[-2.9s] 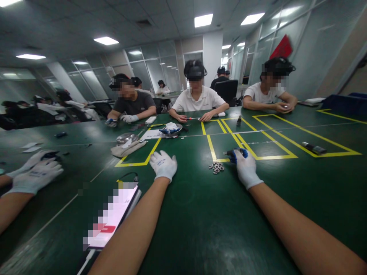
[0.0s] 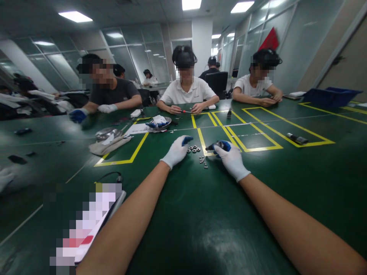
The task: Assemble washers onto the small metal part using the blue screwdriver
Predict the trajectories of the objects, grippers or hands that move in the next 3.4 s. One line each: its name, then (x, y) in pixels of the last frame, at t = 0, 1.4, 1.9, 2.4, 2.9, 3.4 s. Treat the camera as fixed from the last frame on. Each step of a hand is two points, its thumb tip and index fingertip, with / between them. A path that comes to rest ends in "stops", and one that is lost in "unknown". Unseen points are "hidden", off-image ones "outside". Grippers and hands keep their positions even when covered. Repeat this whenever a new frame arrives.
black cylindrical housing: (218, 146) (180, 142) (180, 140) (200, 139) (219, 161) (193, 150)
black cylindrical housing: (297, 139) (297, 139) (300, 139) (286, 137) (246, 141) (227, 147)
bunch of round metal washers: (194, 149) (194, 149) (194, 149) (199, 149) (206, 162) (214, 177)
left hand: (190, 144)/(193, 138) (186, 144)/(181, 138) (185, 142)/(180, 136) (205, 143)/(204, 138) (226, 169)/(223, 160) (198, 155)/(195, 147)
right hand: (215, 145)/(216, 144) (265, 176)/(267, 161) (294, 137)/(311, 135) (283, 140)/(283, 138) (243, 144)/(241, 140) (224, 151)/(223, 146)

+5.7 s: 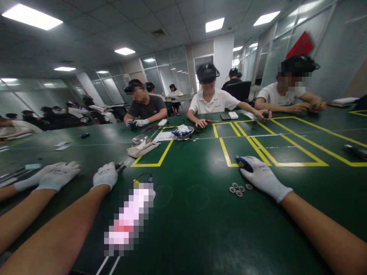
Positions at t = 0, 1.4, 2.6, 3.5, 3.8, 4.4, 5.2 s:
black cylindrical housing: (242, 162) (242, 163) (246, 160) (220, 156) (220, 156) (226, 159) (229, 163)
left hand: (120, 168)/(115, 167) (122, 168)/(115, 169) (193, 133)/(191, 125) (230, 161)/(223, 153) (231, 159)/(222, 154) (233, 164)/(229, 156) (233, 168)/(234, 160)
right hand: (242, 168)/(238, 159) (242, 168)/(238, 159) (243, 163)/(243, 157) (249, 182)/(242, 176) (248, 184)/(246, 181) (243, 171)/(243, 170) (238, 166)/(231, 160)

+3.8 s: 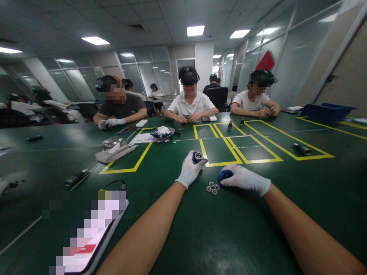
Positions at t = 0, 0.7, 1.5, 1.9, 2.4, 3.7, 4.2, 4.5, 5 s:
black cylindrical housing: (198, 157) (203, 161) stops
left hand: (207, 160)/(200, 156) (209, 165)/(206, 158) (210, 169)/(211, 161) (211, 168)/(209, 161) (208, 167)/(208, 160) (203, 164)/(206, 156) (203, 166)/(207, 158) stops
right hand: (223, 183)/(221, 180) (218, 171)/(219, 170) (213, 166)/(207, 162) (215, 165)/(210, 161) (213, 167)/(207, 163) (209, 170)/(206, 167) stops

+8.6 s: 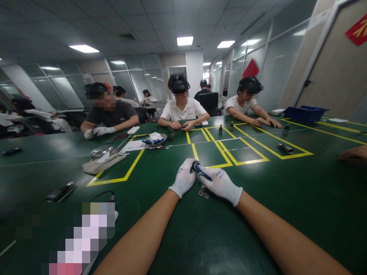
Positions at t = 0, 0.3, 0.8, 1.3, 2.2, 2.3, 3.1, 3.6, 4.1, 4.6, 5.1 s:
right hand: (201, 175)/(196, 171) (200, 176)/(196, 173) (201, 175)/(197, 170) (208, 163)/(205, 166) (198, 173)/(196, 167) (198, 173)/(196, 167) (200, 175)/(199, 171) (199, 174)/(198, 175) (199, 176)/(198, 169) (200, 175)/(196, 170) (197, 173)/(196, 172)

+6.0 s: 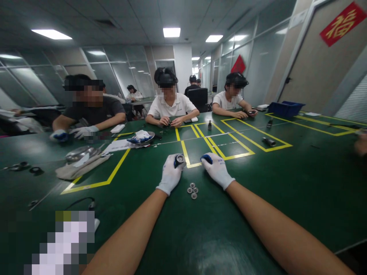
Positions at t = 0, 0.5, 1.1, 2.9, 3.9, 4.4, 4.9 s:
black cylindrical housing: (179, 160) (180, 157) (180, 159) (49, 196) (52, 193) (53, 192) (50, 195)
black cylindrical housing: (268, 141) (262, 142) hidden (195, 160) stops
left hand: (184, 162)/(181, 155) (186, 161)/(181, 153) (184, 163)/(181, 156) (48, 196)/(43, 191) unknown
right hand: (202, 158)/(202, 158) (253, 143)/(266, 137) unknown

